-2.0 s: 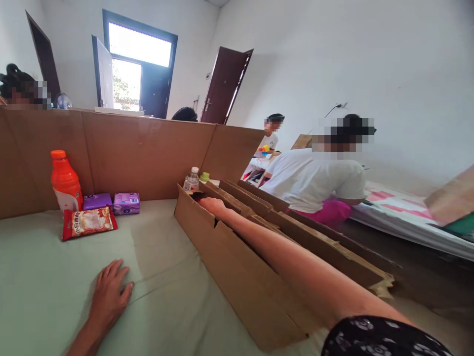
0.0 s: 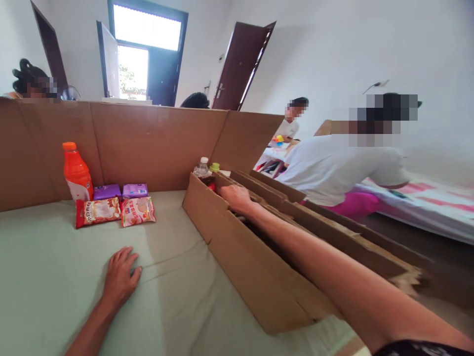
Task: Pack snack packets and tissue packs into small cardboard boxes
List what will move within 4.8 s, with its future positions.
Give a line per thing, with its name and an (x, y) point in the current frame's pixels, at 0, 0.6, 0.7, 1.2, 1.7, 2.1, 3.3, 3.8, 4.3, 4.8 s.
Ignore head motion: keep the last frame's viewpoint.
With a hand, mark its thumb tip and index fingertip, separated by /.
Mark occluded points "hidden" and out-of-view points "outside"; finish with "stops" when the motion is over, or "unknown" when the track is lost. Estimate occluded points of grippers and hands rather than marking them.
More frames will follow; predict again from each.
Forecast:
small red snack packet: hidden (206, 181) (206, 185) (129, 189) (112, 185) stops
large red snack packet: hidden hidden hidden hidden hidden hidden hidden (295, 211) (196, 217) (109, 221)
small cardboard box with torn flaps: (204, 206) (202, 209) (202, 214) (206, 196) stops
left hand: (136, 267)/(138, 257) (137, 268)/(141, 260) (137, 268)/(141, 260) (141, 273)/(144, 265) (139, 272)/(143, 264) (136, 264)/(139, 255) (194, 256)/(191, 242) (215, 277)/(218, 257) (189, 287)/(190, 263) (161, 269)/(165, 258)

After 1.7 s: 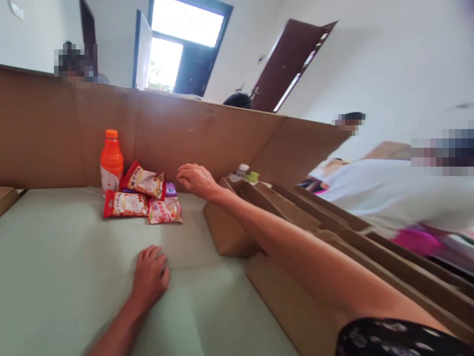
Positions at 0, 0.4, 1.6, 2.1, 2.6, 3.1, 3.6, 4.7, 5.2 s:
large red snack packet: hidden hidden hidden (353, 236) (229, 222) (136, 211) (132, 215) stops
clear and red rice cracker packet: hidden hidden hidden hidden hidden hidden hidden (271, 179) (302, 191)
left hand: (164, 269)/(168, 262) (162, 261)/(165, 252) (228, 265)/(223, 249) (256, 293)/(260, 272) (221, 296)/(223, 271) (187, 271)/(192, 260) (187, 269)/(192, 261) (190, 271)/(195, 267) (190, 273)/(196, 268)
right hand: (182, 177)/(177, 181) (411, 268)/(384, 258) (434, 280)/(401, 268) (393, 262)/(393, 271) unknown

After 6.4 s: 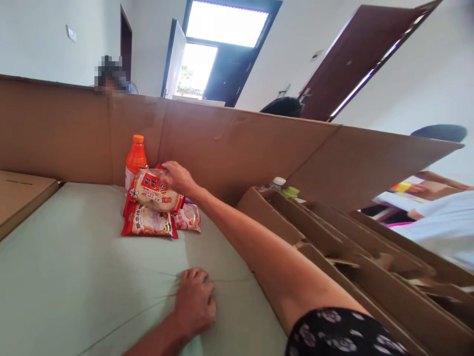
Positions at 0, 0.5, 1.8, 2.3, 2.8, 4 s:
clear and red rice cracker packet: (156, 191) (147, 185) (154, 186) stops
white and orange nut pouch: hidden hidden hidden outside hidden (189, 228)
left hand: (211, 299)/(214, 295) (202, 284)/(210, 281) (207, 274)/(204, 267) (207, 275)/(206, 270) (208, 290)/(211, 285) outside/(306, 318)
right hand: (163, 180)/(159, 170) (177, 199)/(173, 192) unknown

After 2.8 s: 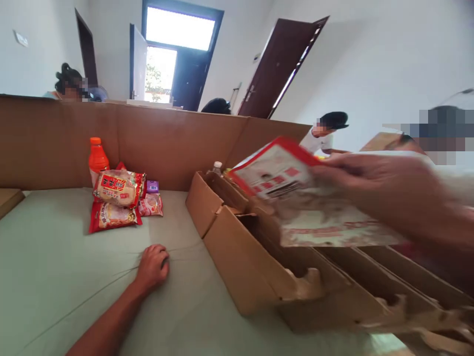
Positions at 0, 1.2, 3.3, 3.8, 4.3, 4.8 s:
large purple tissue pack: hidden hidden hidden hidden (297, 185) (206, 172)
left hand: (168, 262)/(170, 258) (225, 307)/(223, 260) (211, 258)/(218, 249) (212, 258)/(219, 251) (214, 266)/(223, 257) (189, 270)/(196, 258)

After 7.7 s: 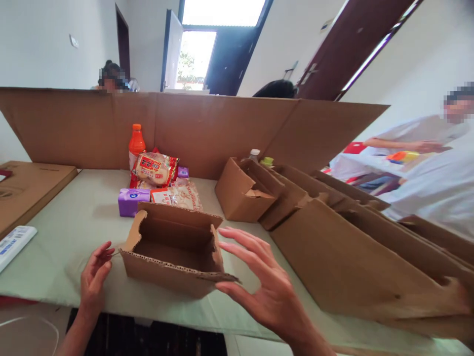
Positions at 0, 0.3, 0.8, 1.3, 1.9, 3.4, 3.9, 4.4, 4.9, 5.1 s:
large purple tissue pack: (134, 202) (134, 202) (134, 202) (134, 202) (135, 197) (174, 197) (158, 218) (157, 222) (162, 210) (162, 210)
small cardboard box with taped flap: (175, 252) (178, 250) (174, 224) (176, 233) (174, 235) (178, 237) (178, 237) (178, 237) (170, 230) (167, 233)
left hand: (108, 259)/(107, 245) (119, 276)/(119, 254) (141, 252)/(134, 231) (117, 215)/(113, 202) (133, 205)/(122, 187) (148, 217)/(156, 203) (141, 221)/(147, 216) (140, 229)/(146, 214) (139, 228)/(131, 199) (138, 227)/(129, 200)
right hand: (216, 278)/(214, 246) (217, 290)/(217, 252) (197, 259)/(198, 245) (198, 262)/(196, 260) (201, 264)/(196, 253) (182, 205)/(179, 183) (169, 229)/(168, 216) (170, 231)/(165, 220) (171, 210)/(171, 208) (196, 219)/(191, 209)

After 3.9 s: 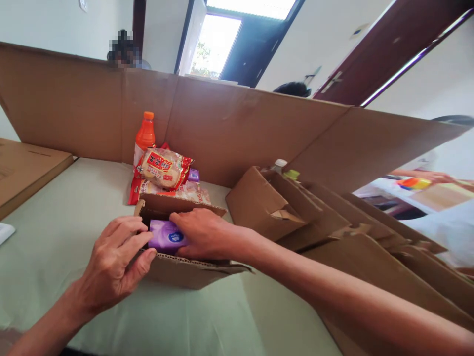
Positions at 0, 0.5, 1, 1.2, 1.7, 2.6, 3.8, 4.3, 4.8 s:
large purple tissue pack: (169, 237) (165, 241) (180, 234) (180, 234) (180, 234) hidden hidden hidden hidden
small cardboard box with taped flap: (185, 252) (185, 252) (176, 244) (171, 246) (170, 247) (183, 253) (92, 213) (37, 159) (46, 151)
left hand: (148, 247)/(158, 241) (146, 257)/(156, 237) (143, 252)/(137, 213) (142, 250)/(133, 212) (141, 235)/(138, 201) (151, 264)/(153, 229) (61, 227)/(53, 211) (32, 159)/(17, 150) (39, 156)/(13, 141)
right hand: (180, 251)/(178, 232) (179, 250)/(172, 233) (186, 228)/(184, 223) (224, 251)/(213, 231) (225, 239)/(235, 198) (223, 275)/(218, 241) (119, 212)/(123, 200) (119, 227)/(116, 217) (118, 227)/(116, 218)

